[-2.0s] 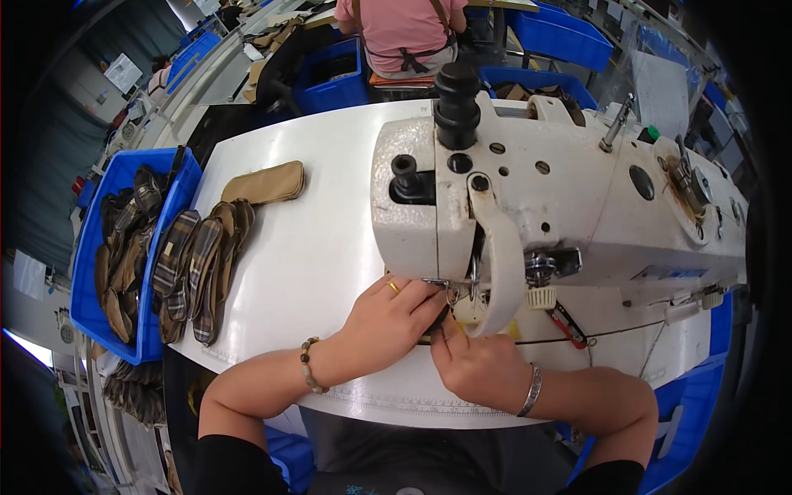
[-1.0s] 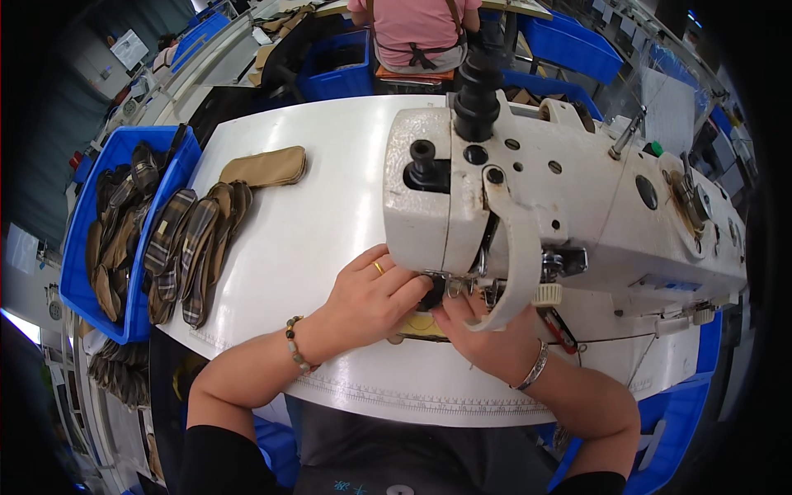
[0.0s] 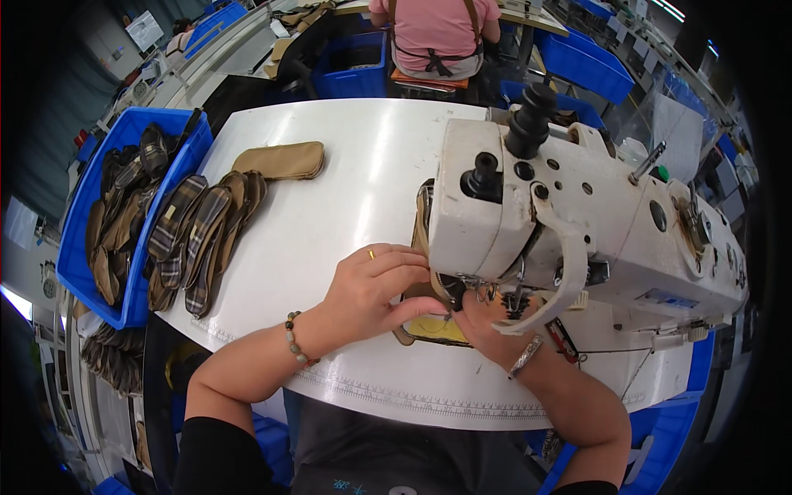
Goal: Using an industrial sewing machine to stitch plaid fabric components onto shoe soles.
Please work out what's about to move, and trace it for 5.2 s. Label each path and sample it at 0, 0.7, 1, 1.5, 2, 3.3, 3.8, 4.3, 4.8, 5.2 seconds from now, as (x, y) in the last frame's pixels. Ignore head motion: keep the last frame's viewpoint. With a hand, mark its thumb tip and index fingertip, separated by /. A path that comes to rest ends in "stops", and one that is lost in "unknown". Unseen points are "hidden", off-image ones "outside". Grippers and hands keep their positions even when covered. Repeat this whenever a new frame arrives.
plaid and tan stitched fabric piece: (428, 247) (424, 249) (422, 247) (427, 266) (419, 254) (422, 243) (423, 225) stops
left hand: (441, 311)/(420, 277) (434, 306)/(438, 285) (433, 306)/(450, 283) (437, 307)/(444, 293) (441, 317)/(448, 299) (439, 308)/(444, 294) (447, 288)/(445, 275) (450, 288)/(438, 279) (445, 288)/(441, 276) (438, 287)/(443, 278)
right hand: (464, 305)/(460, 285) (465, 309)/(459, 290) (459, 310)/(457, 300) (458, 340)/(456, 330) (455, 347)/(448, 323) (463, 328)/(456, 304) (480, 303)/(468, 291) (475, 302)/(460, 292) (469, 304)/(461, 287) (465, 310)/(455, 289)

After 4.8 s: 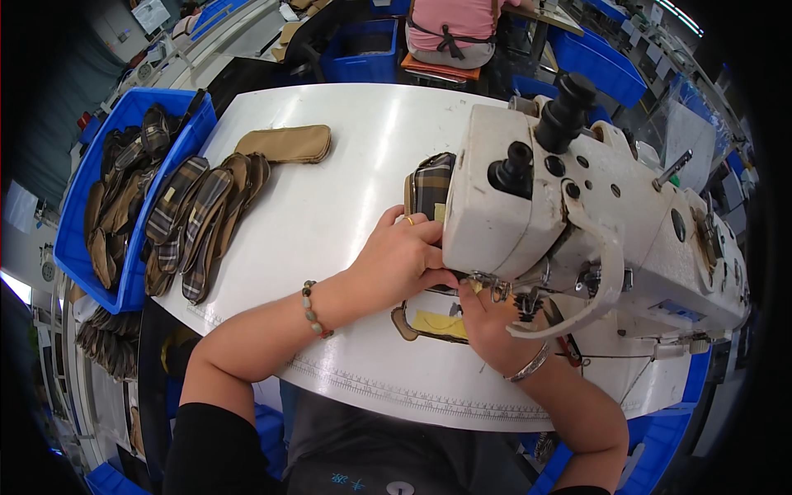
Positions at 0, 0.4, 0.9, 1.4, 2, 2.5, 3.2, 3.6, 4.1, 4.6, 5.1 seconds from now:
plaid and tan stitched fabric piece: (432, 217) (431, 217) (408, 214) (399, 220) (389, 250) (391, 252) (383, 257) (381, 258) (381, 259) (382, 264) (388, 275)
left hand: (450, 283)/(446, 270) (442, 281)/(448, 272) (447, 280)/(458, 264) (443, 272)/(452, 257) (442, 261)/(447, 243) (432, 284)/(439, 258) (417, 303)/(441, 288) (421, 308)/(446, 291) (422, 301)/(443, 291) (425, 305)/(451, 287) (414, 257)/(431, 248)
right hand: (473, 300)/(466, 282) (469, 306)/(460, 284) (465, 307)/(460, 293) (460, 306)/(463, 302) (459, 323)/(454, 307) (452, 322)/(442, 304) (447, 323)/(449, 323) (448, 323)/(448, 320) (454, 316)/(452, 315) (451, 318)/(445, 308) (450, 319)/(444, 307)

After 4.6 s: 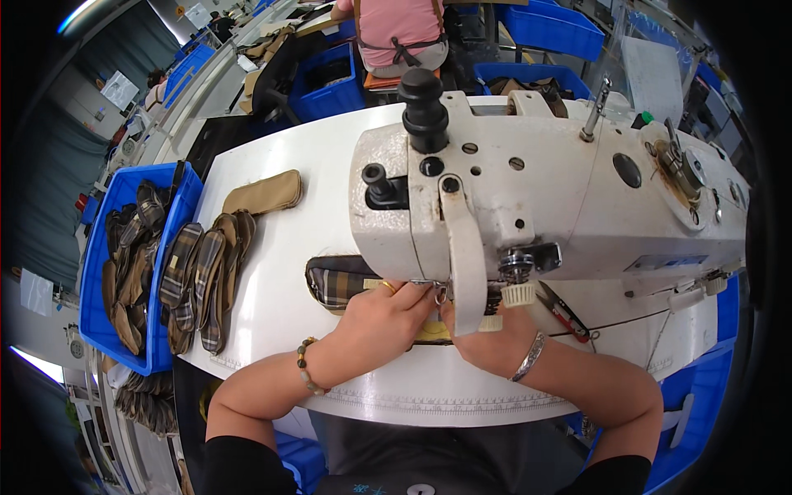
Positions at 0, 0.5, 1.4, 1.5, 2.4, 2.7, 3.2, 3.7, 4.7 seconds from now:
plaid and tan stitched fabric piece: (371, 285) (380, 293) (384, 307) (384, 307) (375, 292) (375, 291) (376, 293) (380, 312) (392, 330)
left hand: (419, 314)/(440, 292) (398, 272)/(413, 260) (425, 311)/(436, 299) (427, 307)/(435, 298) (422, 299)/(433, 288) (427, 307)/(436, 292) (422, 313)/(439, 294) (427, 297)/(434, 284) (426, 301)/(438, 291)
right hand: (451, 320)/(444, 313) (452, 322)/(444, 311) (450, 316)/(450, 310) (450, 315)/(448, 309) (457, 338)/(458, 331) (451, 337)/(446, 324) (453, 339)/(446, 324) (451, 321)/(443, 312) (452, 332)/(444, 322)

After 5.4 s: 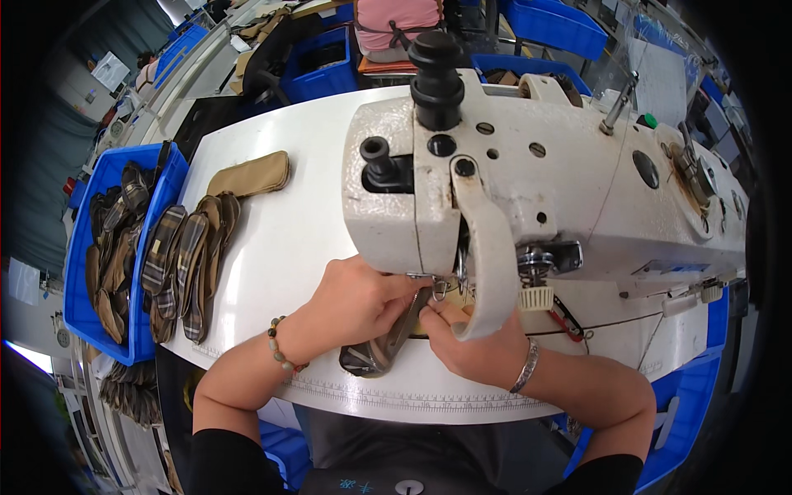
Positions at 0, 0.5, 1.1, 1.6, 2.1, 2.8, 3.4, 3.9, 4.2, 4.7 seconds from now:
plaid and tan stitched fabric piece: (386, 329) (398, 343) (394, 336) (400, 336) (395, 337) (399, 333) (404, 332) (406, 313) (407, 308) (407, 282)
left hand: (404, 300)/(420, 287) (411, 304)/(424, 289) (397, 326)/(376, 326) (408, 310)/(412, 302) (401, 320)/(420, 302) (404, 331)/(422, 308) (412, 343)/(427, 320) (413, 328)/(425, 308) (415, 333)/(428, 316) (415, 302)/(428, 289)
right hand: (436, 326)/(418, 313) (449, 338)/(445, 332) (441, 343)/(430, 320) (439, 344)/(444, 332) (445, 334)/(435, 327) (423, 371)/(436, 366) (436, 373)/(447, 361) (442, 360)/(448, 349) (438, 366)/(441, 350) (444, 336)/(446, 323)

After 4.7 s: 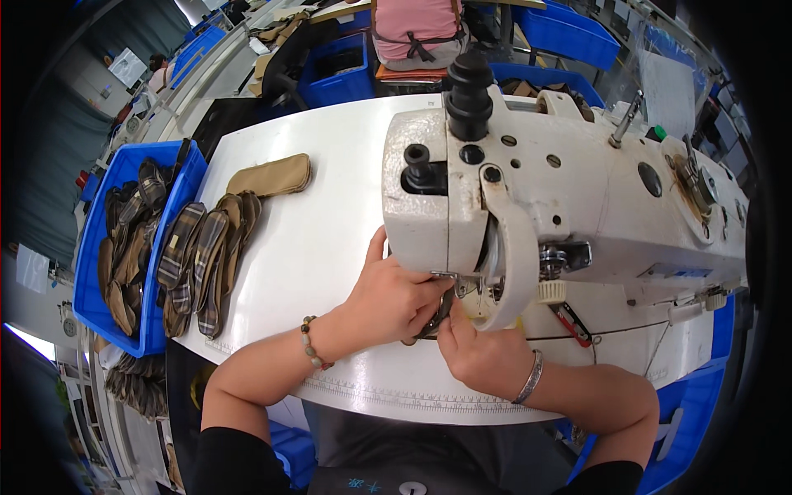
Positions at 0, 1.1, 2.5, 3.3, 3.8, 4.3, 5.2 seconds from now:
plaid and tan stitched fabric piece: (423, 285) (422, 291) (395, 239) (388, 249) (385, 247) (396, 236) (388, 242)
left hand: (430, 305)/(443, 293) (425, 325)/(433, 319) (427, 292)/(442, 282) (427, 296)/(449, 280) (430, 302)/(447, 278) (424, 298)/(441, 275) (426, 298)/(441, 282)
right hand: (458, 338)/(460, 326) (450, 362)/(449, 342) (461, 329)/(449, 307) (455, 317)/(454, 306) (468, 311)/(462, 302) (465, 304)/(464, 296) (467, 305)/(459, 288)

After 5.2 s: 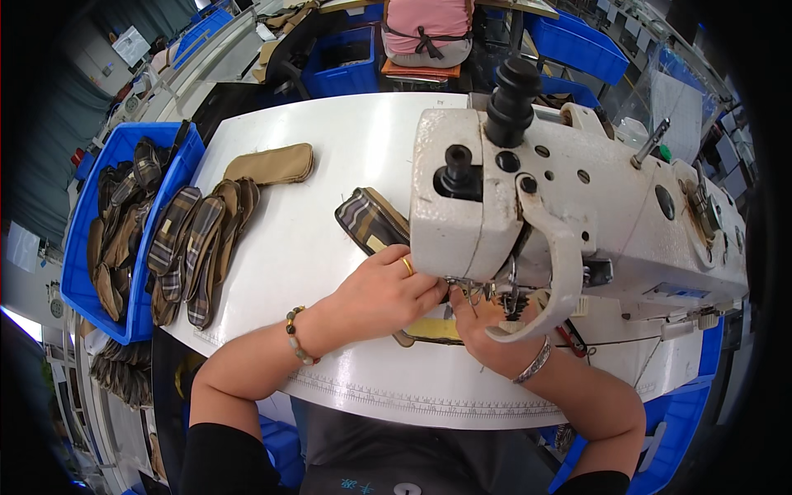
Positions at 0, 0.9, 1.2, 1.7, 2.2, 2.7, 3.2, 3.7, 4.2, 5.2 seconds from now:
plaid and tan stitched fabric piece: (389, 241) (377, 251) (378, 250) (377, 264) (377, 255) (373, 267) (513, 381) hidden hidden hidden
tan sole-shaped fabric panel: (269, 165) (269, 165) (269, 165) (269, 165) (269, 165) (269, 165) (269, 165) (269, 165) (331, 226) (374, 289)
left hand: (424, 300)/(440, 285) (423, 302)/(422, 288) (420, 293)/(429, 279) (415, 312)/(440, 282) (422, 292)/(442, 266) (408, 294)/(428, 274) (457, 453)/(473, 444) (279, 162)/(278, 160) (347, 234)/(344, 228) (172, 196)/(172, 202)
right hand: (465, 310)/(457, 292) (452, 311)/(457, 294) (451, 304)/(449, 287) (469, 318)/(463, 307) (473, 322)/(460, 297) (473, 321)/(466, 309) (556, 413)/(575, 382) (686, 438)/(699, 431) (525, 380)/(527, 359) (423, 356)/(425, 317)

